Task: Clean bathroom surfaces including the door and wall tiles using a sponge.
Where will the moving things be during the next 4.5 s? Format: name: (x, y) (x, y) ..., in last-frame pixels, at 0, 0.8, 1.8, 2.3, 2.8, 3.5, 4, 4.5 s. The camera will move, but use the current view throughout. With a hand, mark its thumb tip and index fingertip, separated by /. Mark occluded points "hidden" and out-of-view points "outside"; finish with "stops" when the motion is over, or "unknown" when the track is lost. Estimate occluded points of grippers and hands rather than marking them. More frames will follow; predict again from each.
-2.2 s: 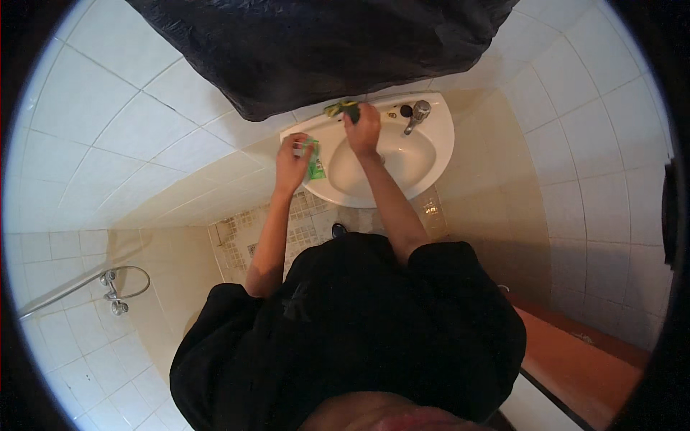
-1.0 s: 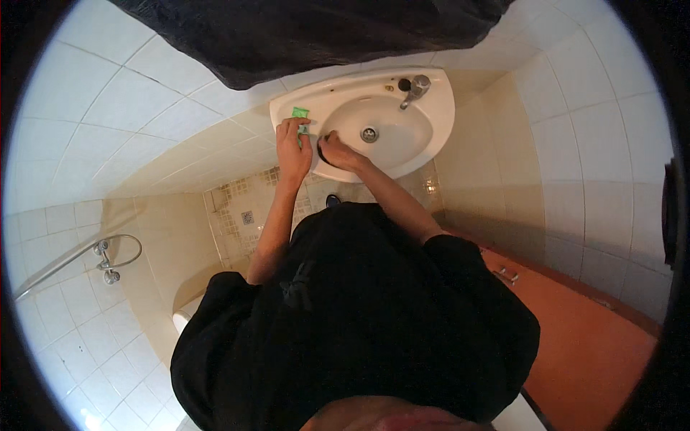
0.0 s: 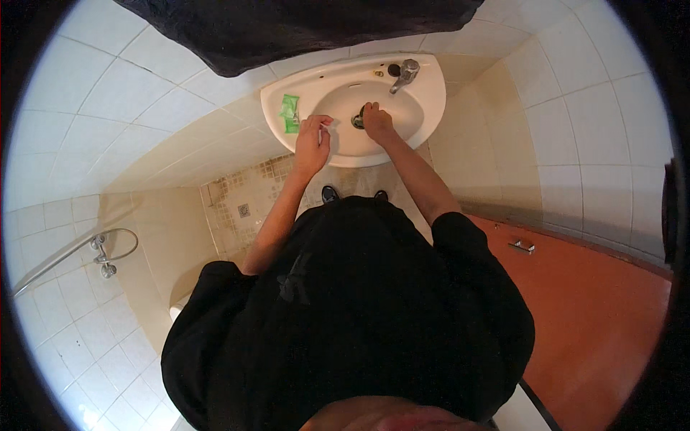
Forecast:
dark green and bright yellow sponge: (362, 113) (380, 134) (365, 127) (377, 108) (372, 101) (376, 104) (378, 107) (373, 115)
left hand: (325, 131)/(330, 120) (367, 147)/(357, 153) (361, 136)/(355, 138) (391, 70)/(404, 53) (408, 71)/(393, 63) (407, 67)/(388, 67) (398, 77)/(410, 68) (364, 142)/(361, 122)
right hand: (358, 124)/(360, 114) (379, 137)/(379, 130) (362, 113)/(374, 125) (369, 94)/(372, 100) (374, 88)/(370, 86) (369, 81)/(358, 73) (376, 94)/(369, 94) (385, 97)/(369, 99)

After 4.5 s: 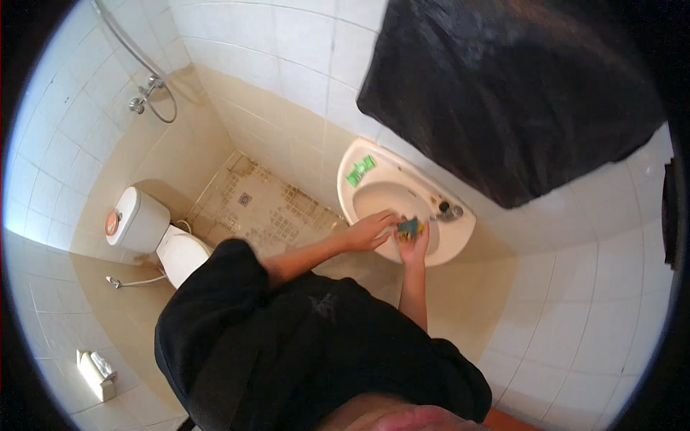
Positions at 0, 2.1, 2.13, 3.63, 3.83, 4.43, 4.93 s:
left hand: (391, 233)/(402, 220) (224, 83)/(224, 78) (220, 76)/(221, 70) (197, 31)/(198, 27) (196, 33)/(197, 31) (219, 37)/(219, 31) outside
right hand: (427, 223)/(416, 215) outside outside outside (206, 4)/(198, 1) outside unknown

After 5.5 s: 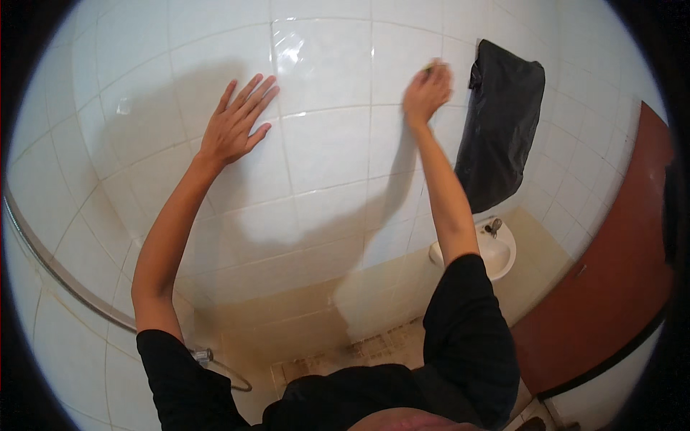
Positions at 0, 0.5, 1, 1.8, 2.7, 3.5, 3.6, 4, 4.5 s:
dark green and bright yellow sponge: hidden hidden outside (298, 147) (264, 182) (205, 211) (188, 215) (206, 185) (189, 107)
pale yellow and green sponge: hidden hidden hidden (301, 126) (254, 170) (288, 203) (310, 166) (376, 109) (368, 13)
left hand: (267, 121)/(278, 87) (288, 33)/outside (326, 213)/(332, 188) (226, 176)/(229, 186) (261, 192)/(261, 179) (211, 223)/(200, 214) (201, 225)/(187, 219) (227, 207)/(207, 193) (226, 127)/(190, 106)
right hand: (420, 73)/(434, 63) (343, 68)/(337, 51) outside (310, 134)/(290, 134) (278, 186)/(255, 172) (305, 199)/(300, 194) (323, 170)/(323, 168) (370, 126)/(374, 120) (343, 44)/(361, 17)

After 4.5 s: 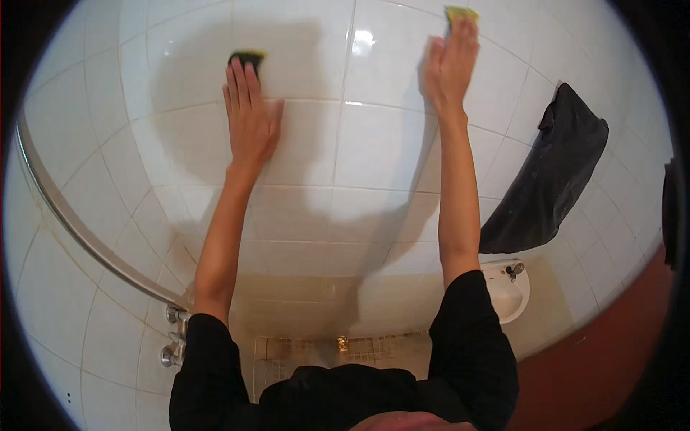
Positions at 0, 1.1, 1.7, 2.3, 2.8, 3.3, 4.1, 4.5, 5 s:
dark green and bright yellow sponge: (247, 62) (239, 182) (320, 243) (304, 186) (315, 210) (370, 168) (350, 223) (310, 193) (320, 217)
pale yellow and green sponge: (461, 19) (377, 212) (352, 231) (418, 166) (444, 208) (393, 200) (415, 219) (396, 197) (464, 185)
left hand: (282, 95)/(249, 63) (247, 203)/(239, 181) (309, 256)/(319, 245) (300, 210)/(306, 195) (333, 230)/(326, 215) (379, 201)/(373, 177) (335, 237)/(346, 227) (321, 211)/(321, 198) (320, 233)/(325, 223)
right hand: (429, 43)/(453, 20) (380, 234)/(383, 211) (355, 251)/(346, 234) (397, 196)/(414, 175) (426, 226)/(448, 212) (388, 224)/(395, 200) (427, 232)/(422, 218) (394, 228)/(400, 202) (447, 215)/(459, 192)

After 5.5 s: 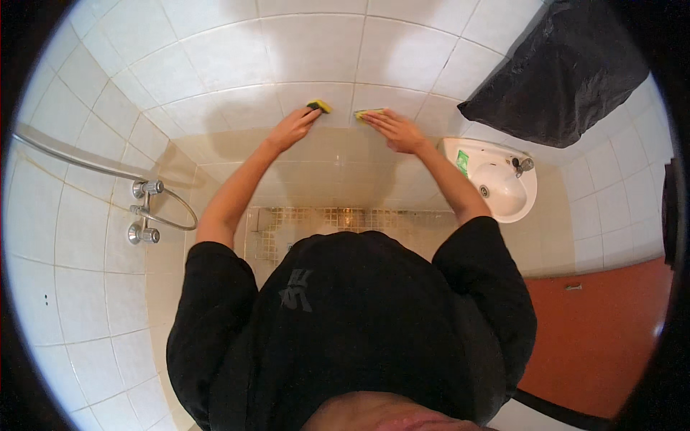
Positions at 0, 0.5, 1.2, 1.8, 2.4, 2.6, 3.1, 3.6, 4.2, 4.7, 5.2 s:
dark green and bright yellow sponge: (318, 108) (289, 25) outside outside (122, 25) (165, 81) (248, 149) (331, 162) (488, 207) (490, 188) (487, 187)
pale yellow and green sponge: (370, 114) outside outside outside outside hidden outside (360, 149) (447, 180) (488, 197) hidden
left hand: (309, 120)/(314, 111) (302, 50)/(305, 36) outside outside (136, 32)/(128, 23) (175, 87)/(169, 77) (232, 153)/(238, 146) (325, 162)/(335, 153) (509, 182)/(522, 171) (525, 171)/(523, 163) (522, 168)/(508, 165)
right hand: (391, 130)/(369, 111) (386, 26)/outside outside outside outside unknown

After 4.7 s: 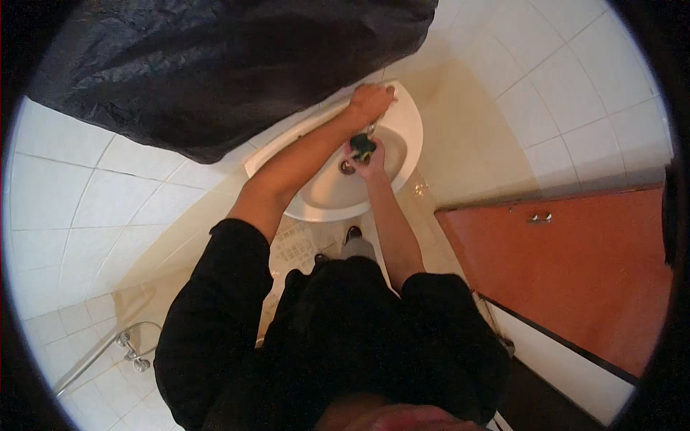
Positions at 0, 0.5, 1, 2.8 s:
dark green and bright yellow sponge: (361, 144) (359, 145) (357, 146) (266, 350)
chrome sink faucet handle: (387, 93) (379, 97) (370, 101) hidden
left hand: (391, 103)/(385, 92) (387, 99)/(367, 105) (382, 108)/(360, 100) (273, 353)/(268, 350)
right hand: (370, 138)/(355, 136) (360, 138)/(348, 137) (355, 128)/(347, 128) (260, 344)/(261, 341)

